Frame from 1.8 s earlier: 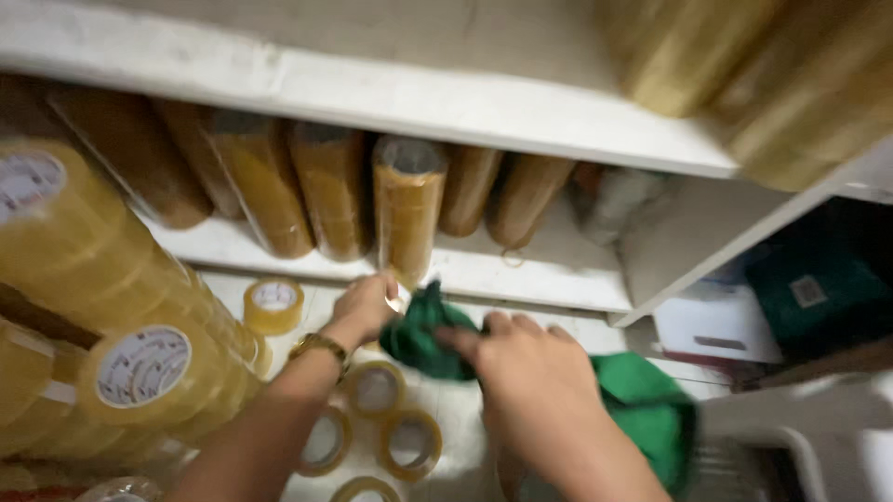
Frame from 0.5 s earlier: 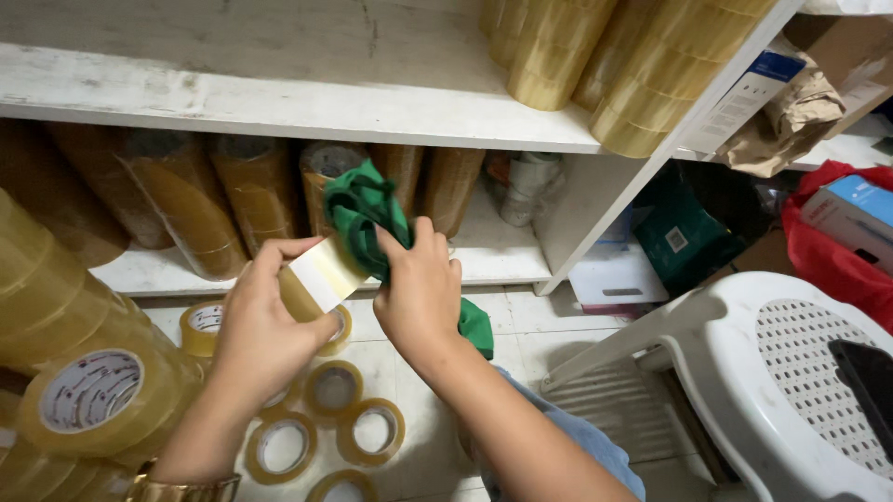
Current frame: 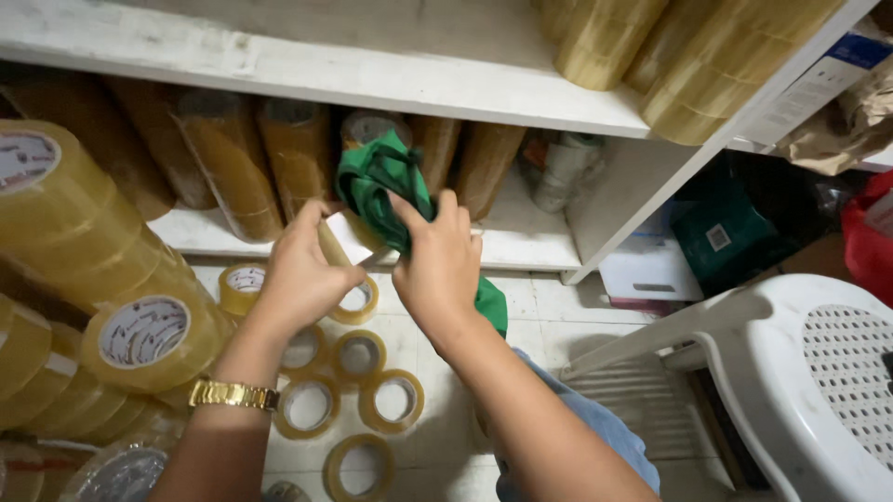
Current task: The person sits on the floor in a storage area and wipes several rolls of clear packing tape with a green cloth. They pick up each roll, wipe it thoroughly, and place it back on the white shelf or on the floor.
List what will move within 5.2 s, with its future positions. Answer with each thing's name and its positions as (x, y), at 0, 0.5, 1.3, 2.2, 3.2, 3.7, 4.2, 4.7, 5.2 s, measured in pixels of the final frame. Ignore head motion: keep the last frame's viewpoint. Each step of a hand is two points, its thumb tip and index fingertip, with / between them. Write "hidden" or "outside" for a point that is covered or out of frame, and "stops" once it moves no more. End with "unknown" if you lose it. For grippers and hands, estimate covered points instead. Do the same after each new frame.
green cloth: (384, 192) (394, 184) (385, 183) (377, 199) (419, 248) (341, 228) (358, 201) (425, 266) (403, 172)
clear packing tape roll: (349, 240) (348, 232) (344, 235) (338, 240) (354, 216) (355, 211) (356, 206) (357, 201) (346, 218)
left hand: (360, 283)/(344, 227) (354, 282)/(338, 217) (358, 279)/(334, 210) (378, 276)/(352, 222) (361, 263)/(319, 213) (357, 284)/(344, 223) (355, 261)/(326, 213) (372, 254)/(318, 190) (378, 263)/(330, 206)
right hand: (409, 272)/(378, 215) (412, 276)/(383, 215) (406, 268)/(380, 220) (407, 251)/(359, 229) (408, 257)/(404, 229) (389, 293)/(356, 248) (400, 262)/(366, 231) (414, 252)/(413, 225) (419, 252)/(405, 214)

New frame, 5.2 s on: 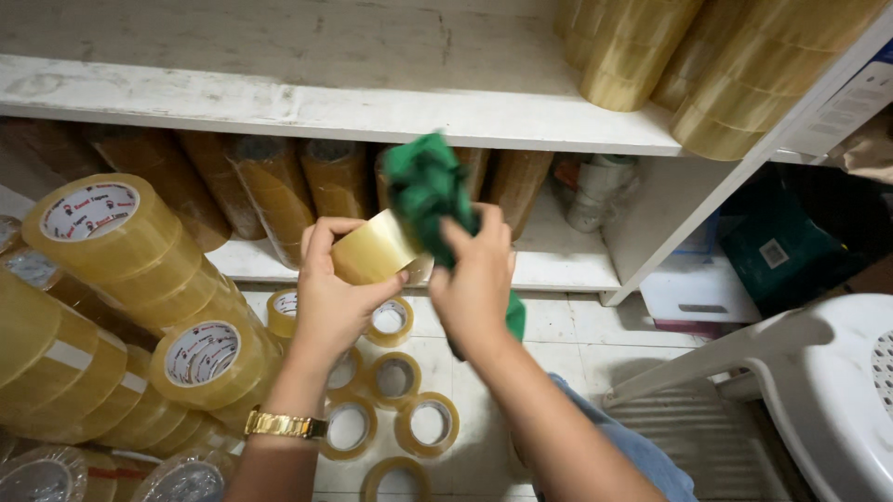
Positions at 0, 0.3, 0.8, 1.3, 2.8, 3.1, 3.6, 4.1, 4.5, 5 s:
green cloth: (433, 202) (397, 215) (392, 222) (457, 299) (386, 232) (441, 308) (409, 232) (449, 261) (435, 225) (408, 222)
clear packing tape roll: (380, 248) (359, 256) (360, 270) (395, 233) (354, 265) (378, 256) (368, 262) (378, 235) (379, 255) (366, 257)
left hand: (409, 290)/(365, 237) (401, 281)/(355, 234) (404, 281)/(361, 234) (380, 251)/(349, 230) (387, 294)/(355, 250) (393, 288)/(353, 230) (387, 291)/(355, 244) (384, 274)/(343, 218) (389, 297)/(363, 236) (386, 293)/(357, 240)
right hand: (449, 278)/(435, 242) (429, 291)/(400, 252) (439, 295)/(399, 247) (456, 280)/(448, 251) (419, 311)/(394, 259) (429, 287)/(428, 262) (434, 298)/(418, 258) (445, 277)/(443, 249) (436, 292)/(434, 255) (428, 303)/(409, 255)

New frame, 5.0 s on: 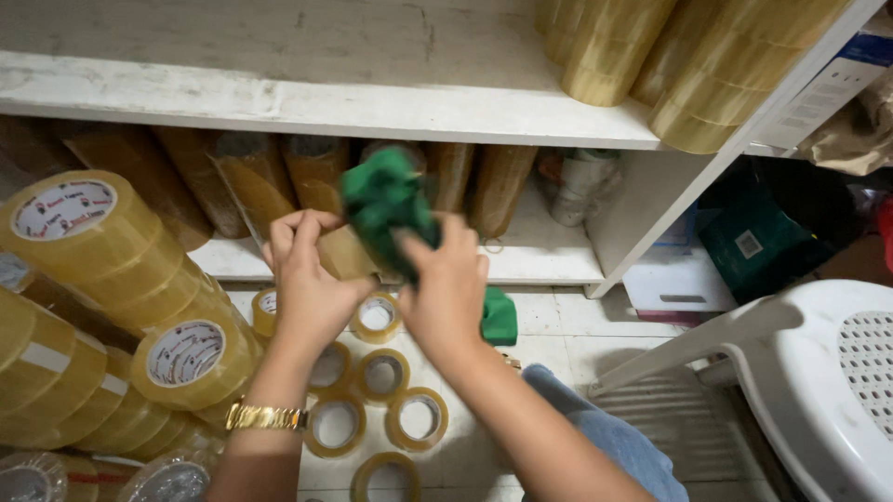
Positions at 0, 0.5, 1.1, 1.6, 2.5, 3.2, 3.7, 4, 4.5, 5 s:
green cloth: (393, 216) (382, 349) (374, 236) (379, 224) (390, 213) (417, 196) (432, 294) (388, 211) (394, 206) (401, 345)
clear packing tape roll: (352, 251) (360, 225) (344, 272) (338, 257) (349, 250) (360, 243) (388, 221) (349, 251) (349, 252) (369, 229)
left hand: (373, 287)/(342, 234) (342, 259)/(319, 219) (376, 290)/(342, 252) (373, 283)/(335, 245) (387, 286)/(346, 232) (393, 283)/(349, 237) (405, 273)/(343, 219) (398, 272)/(350, 239) (401, 283)/(342, 238) (373, 249)/(325, 227)
right hand: (415, 297)/(395, 248) (385, 292)/(385, 261) (404, 313)/(378, 258) (410, 306)/(379, 243) (418, 293)/(387, 243) (431, 278)/(417, 236) (432, 269)/(437, 239) (434, 283)/(404, 241) (426, 279)/(402, 245) (397, 289)/(401, 261)

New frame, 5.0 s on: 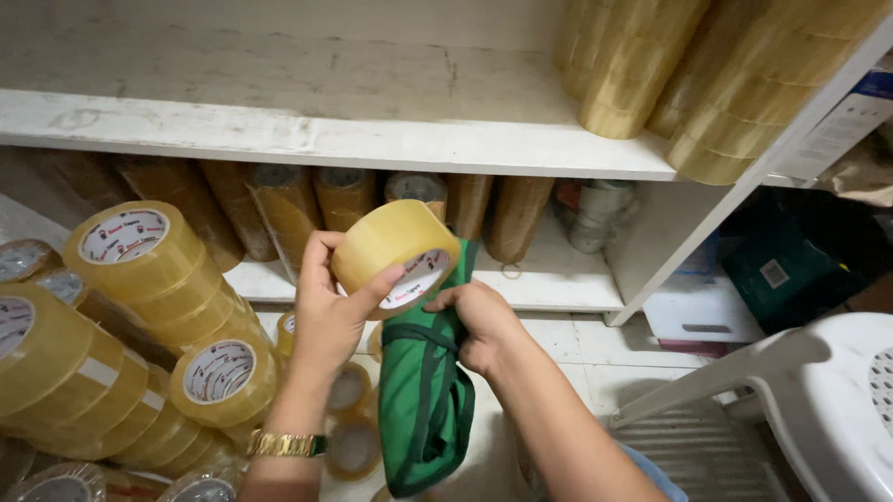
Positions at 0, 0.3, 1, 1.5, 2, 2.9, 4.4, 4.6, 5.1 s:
green cloth: (423, 370) (454, 314) (384, 267) (369, 291) (360, 296) (404, 253) (387, 286) (439, 278) (415, 290)
clear packing tape roll: (396, 258) (398, 273) (322, 253) (331, 258) (372, 257) (345, 271) (334, 263) (369, 276) (366, 278)
left hand: (400, 277)/(355, 256) (404, 269)/(371, 273) (282, 250)/(296, 245) (306, 261)/(329, 260) (315, 285)/(341, 278) (293, 281)/(314, 276) (304, 243)/(341, 253) (324, 252)/(362, 261) (345, 241)/(363, 262)
right hand: (420, 315)/(423, 287) (456, 302)/(455, 278) (420, 334)/(390, 293) (406, 353)/(377, 312) (405, 355)/(366, 311) (424, 319)/(402, 277) (416, 338)/(400, 320) (447, 312)/(434, 289) (442, 338)/(413, 316)

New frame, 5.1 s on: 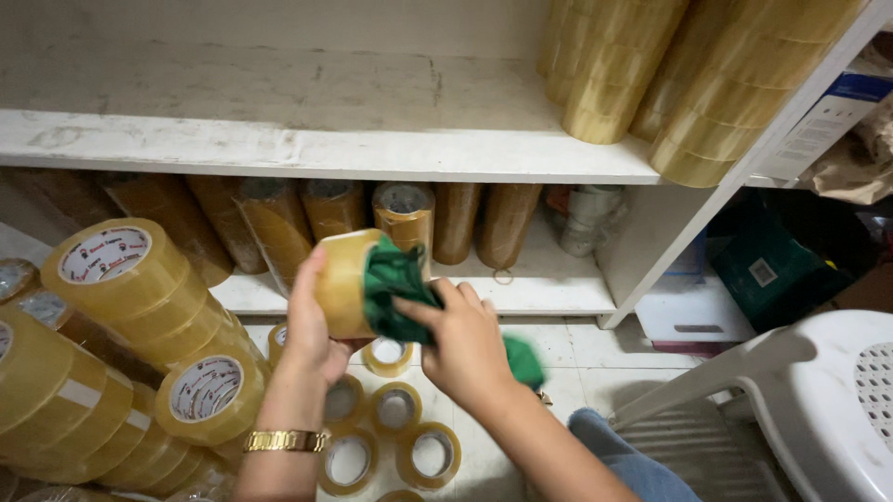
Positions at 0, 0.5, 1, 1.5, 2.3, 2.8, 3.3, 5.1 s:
green cloth: (402, 296) (437, 362) (446, 335) (426, 298) (415, 361) (428, 345) (443, 299) hidden
clear packing tape roll: (352, 284) (403, 284) (430, 267) (404, 261) (417, 270) (401, 261) (417, 262) (456, 141)
left hand: (329, 248)/(350, 269) (408, 283)/(360, 234) (420, 287)/(390, 270) (413, 255)/(403, 261) (417, 291)/(384, 254) (424, 262)/(370, 274) (397, 245)/(394, 281) (450, 185)/(375, 135)
right hand: (429, 343)/(400, 322) (432, 322)/(418, 283) (458, 320)/(448, 281) (436, 318)/(429, 280) (438, 308)/(431, 271) (433, 320)/(428, 280) (450, 333)/(422, 295) unknown

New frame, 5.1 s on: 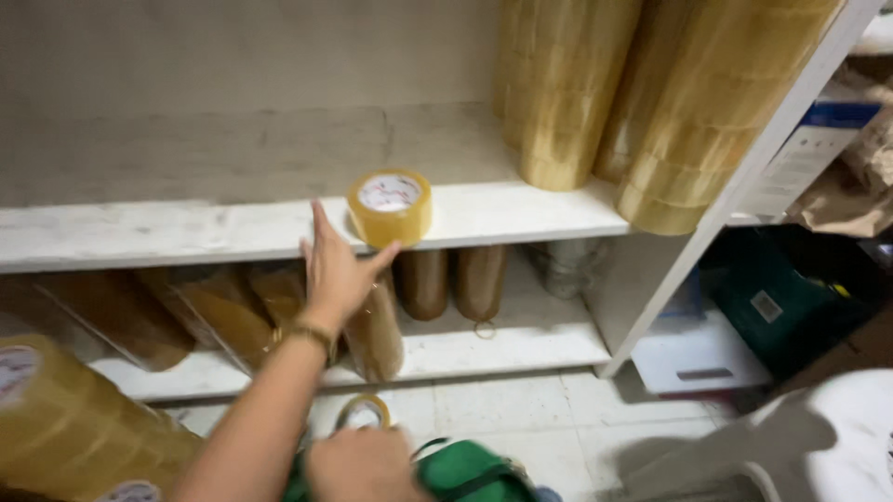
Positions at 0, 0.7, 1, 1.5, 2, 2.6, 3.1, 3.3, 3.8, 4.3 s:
green cloth: hidden (446, 406) (480, 409) (508, 392) (444, 416) (268, 445) (257, 435) (334, 367) (351, 421) (374, 416)
clear packing tape roll: outside outside outside outside outside outside (248, 501) (245, 489) outside outside
left hand: (400, 259)/(315, 214) outside outside outside (353, 501)/(348, 501) (221, 407)/(261, 399) (181, 421)/(223, 457) (178, 432)/(219, 470) (329, 415)/(324, 443) (321, 403)/(310, 457)

